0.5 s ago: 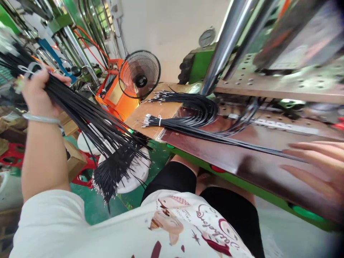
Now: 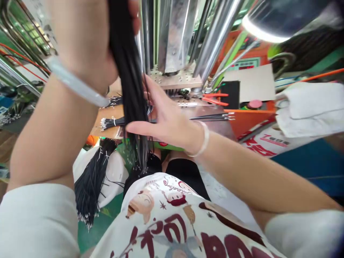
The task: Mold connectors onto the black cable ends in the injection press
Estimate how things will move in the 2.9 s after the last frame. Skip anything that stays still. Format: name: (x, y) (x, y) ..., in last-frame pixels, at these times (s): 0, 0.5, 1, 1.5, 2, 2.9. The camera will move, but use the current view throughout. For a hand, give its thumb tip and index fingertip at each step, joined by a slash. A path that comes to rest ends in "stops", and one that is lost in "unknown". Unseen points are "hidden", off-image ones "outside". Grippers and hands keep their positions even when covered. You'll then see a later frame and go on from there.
tied bundle of straight black cables: (132, 86) (160, 121) (156, 121) (152, 119) (152, 120) (161, 118)
right hand: (127, 123)/(135, 75) (213, 146)/(209, 140) (197, 127)/(194, 126) (223, 106)/(214, 107) (193, 107)/(194, 100) (198, 131)/(196, 125)

